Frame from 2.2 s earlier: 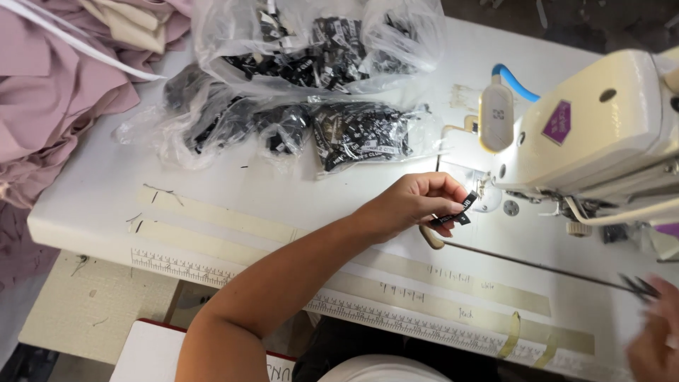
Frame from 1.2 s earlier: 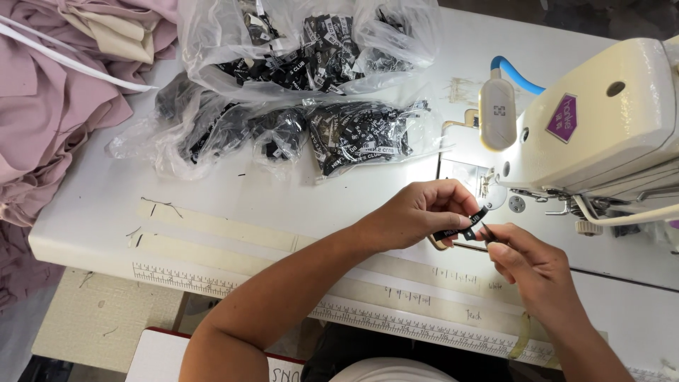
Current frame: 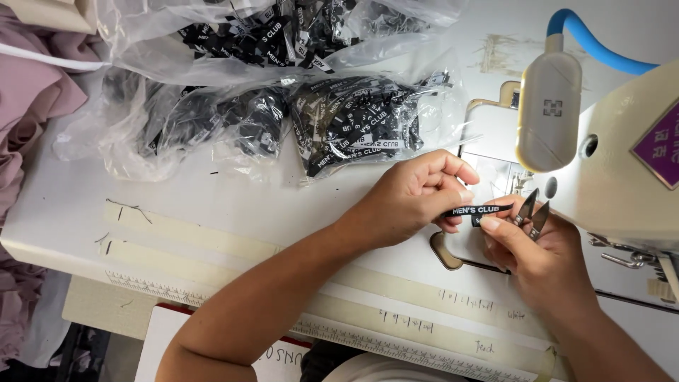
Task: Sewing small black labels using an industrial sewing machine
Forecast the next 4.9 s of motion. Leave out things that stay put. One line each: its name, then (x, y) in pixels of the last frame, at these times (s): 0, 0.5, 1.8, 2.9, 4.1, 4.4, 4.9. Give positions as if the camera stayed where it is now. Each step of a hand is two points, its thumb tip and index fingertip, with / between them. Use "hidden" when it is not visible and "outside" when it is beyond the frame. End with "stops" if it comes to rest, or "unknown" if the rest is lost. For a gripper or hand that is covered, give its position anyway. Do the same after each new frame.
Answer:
black thread snips: (529, 220) (527, 222) (498, 224) (491, 216) (497, 224) (496, 221) (512, 209)
black MEN'S CLUB label with attached size tag: (475, 211) (479, 210) (460, 184) (464, 187) (467, 196) (467, 196) (475, 209)
left hand: (470, 198)/(474, 187) (460, 205)/(471, 190) (461, 183)/(458, 192) (464, 195)/(463, 198) (463, 200)/(466, 205) (462, 199)/(466, 203) (458, 201)/(479, 204)
right hand: (487, 220)/(483, 220) (483, 222)/(484, 217) (484, 233)/(487, 221) (487, 230)/(484, 235) (500, 232)/(485, 237) (500, 229)/(489, 244) (488, 221)/(491, 232)

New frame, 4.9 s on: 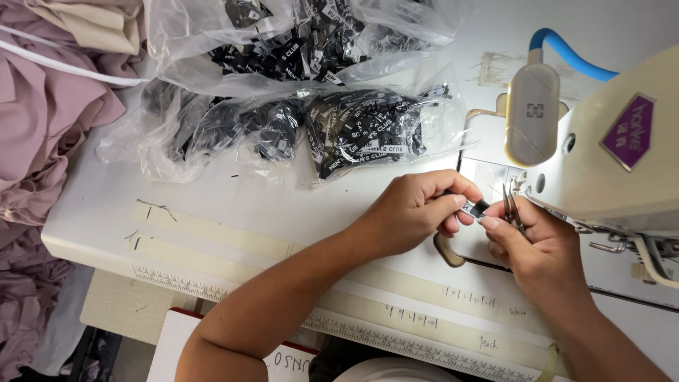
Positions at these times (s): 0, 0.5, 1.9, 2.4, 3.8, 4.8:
black thread snips: (512, 212) (497, 243) outside stops
black MEN'S CLUB label with attached size tag: (474, 208) (470, 222) (556, 346) (487, 334) (471, 200) (442, 201)
left hand: (458, 199)/(477, 202) (468, 201)/(472, 217) (540, 359)/(566, 342) (492, 346)/(488, 344) (454, 201)/(464, 191) (421, 196)/(434, 194)
right hand: (487, 219)/(490, 230) (495, 241)/(488, 231) (550, 345)/(554, 360) (502, 328)/(506, 336) (483, 206)/(478, 208) unknown

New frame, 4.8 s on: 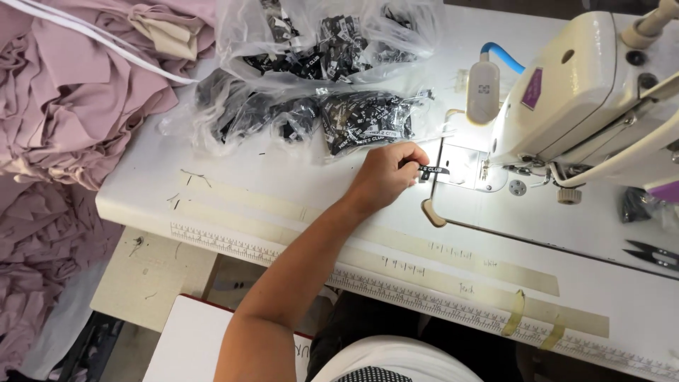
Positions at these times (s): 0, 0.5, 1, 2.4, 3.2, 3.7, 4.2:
black MEN'S CLUB label with attached size tag: (431, 170) (431, 168) (411, 172) hidden hidden hidden hidden
left hand: (414, 166)/(425, 165) (412, 164)/(426, 159) (392, 169)/(406, 162) (533, 212)/(545, 216) (531, 214)/(547, 216) (492, 212)/(504, 215) (486, 221)/(497, 224)

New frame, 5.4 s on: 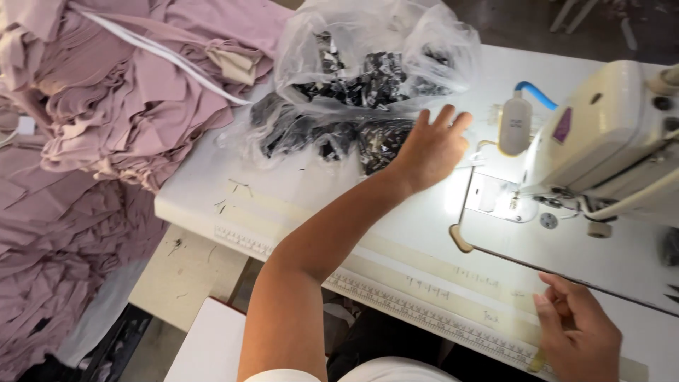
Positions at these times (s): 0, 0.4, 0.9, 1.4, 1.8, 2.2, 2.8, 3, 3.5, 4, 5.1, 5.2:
black MEN'S CLUB label: hidden hidden hidden hidden hidden hidden hidden hidden hidden (470, 220) (545, 264) (530, 249)
left hand: (447, 140)/(449, 148) (432, 124)/(435, 123) (435, 120)/(441, 133) (427, 131)/(439, 133) (431, 126)/(447, 124) (440, 125)/(447, 128) (434, 128)/(445, 134) (438, 115)/(445, 117) (435, 127)/(444, 132) (460, 229)/(465, 228) (530, 264)/(534, 261) (515, 250)/(518, 250)
right hand: (541, 295)/(542, 278) (535, 294)/(535, 276) (532, 301)/(528, 286) (528, 303)/(524, 287) (528, 305)/(523, 289) (527, 303)/(522, 289) (528, 302)/(522, 288) (526, 300)/(519, 288) (533, 303)/(526, 290) outside (552, 271)/(561, 290) (534, 258)/(542, 277)

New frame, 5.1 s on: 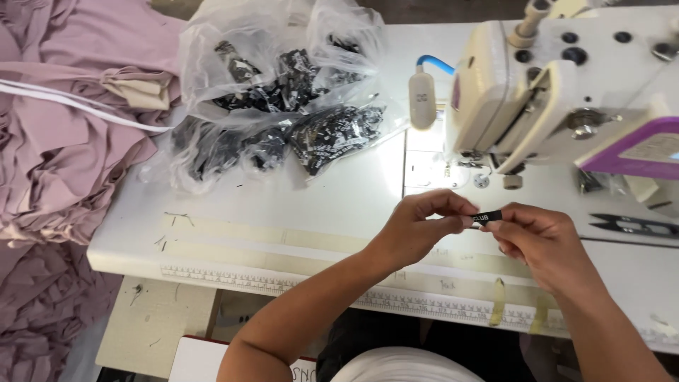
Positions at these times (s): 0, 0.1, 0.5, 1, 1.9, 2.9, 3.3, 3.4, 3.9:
black MEN'S CLUB label: (483, 218) (468, 207) (435, 191) (441, 181) (429, 185) (434, 186) stops
left hand: (467, 221)/(470, 218) (453, 212)/(456, 211) (426, 189)/(433, 185) (430, 181)/(432, 181) (431, 192)/(425, 187) (431, 185)/(433, 180) (430, 187)/(432, 187) stops
right hand: (493, 223)/(503, 238) (475, 215)/(485, 231) (447, 196)/(437, 193) (446, 194)/(448, 197) (441, 198)/(440, 191) (447, 191)/(446, 193) stops

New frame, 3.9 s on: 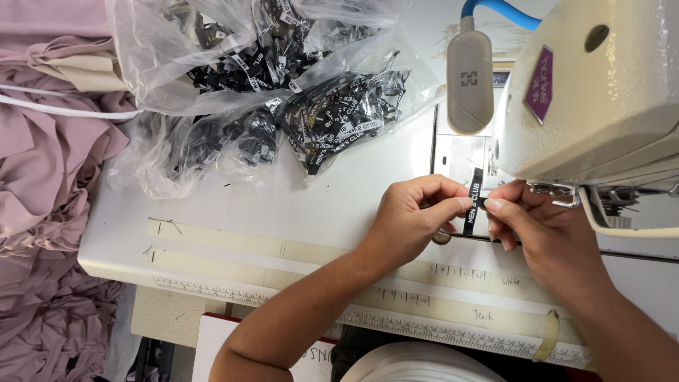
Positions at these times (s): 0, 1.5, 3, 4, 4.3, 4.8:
black MEN'S CLUB label: (473, 202) (472, 202) (473, 201) (476, 206) (476, 195) (486, 195)
small black size tag: (481, 202) (479, 205) (479, 203) (480, 210) (481, 204) (494, 194)
right hand: (492, 201)/(486, 209) (488, 204)/(483, 214) (485, 205)/(483, 210) (485, 207)/(484, 215) (522, 212)/(519, 205) (510, 216)/(494, 195)

